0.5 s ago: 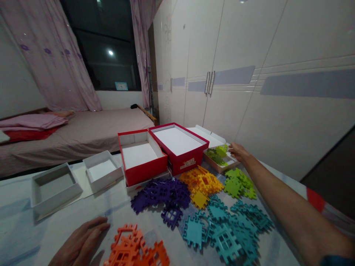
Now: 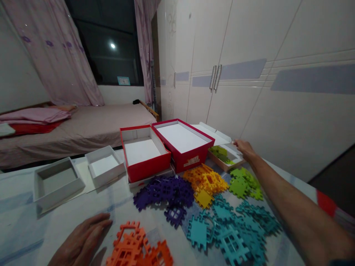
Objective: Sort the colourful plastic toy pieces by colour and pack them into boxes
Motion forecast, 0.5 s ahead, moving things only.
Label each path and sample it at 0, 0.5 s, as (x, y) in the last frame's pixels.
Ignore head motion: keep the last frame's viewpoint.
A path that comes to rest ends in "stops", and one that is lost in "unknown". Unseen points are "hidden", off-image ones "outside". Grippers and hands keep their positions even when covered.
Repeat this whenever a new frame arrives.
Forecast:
bunch of lime green toy pieces: (245, 184) (238, 181)

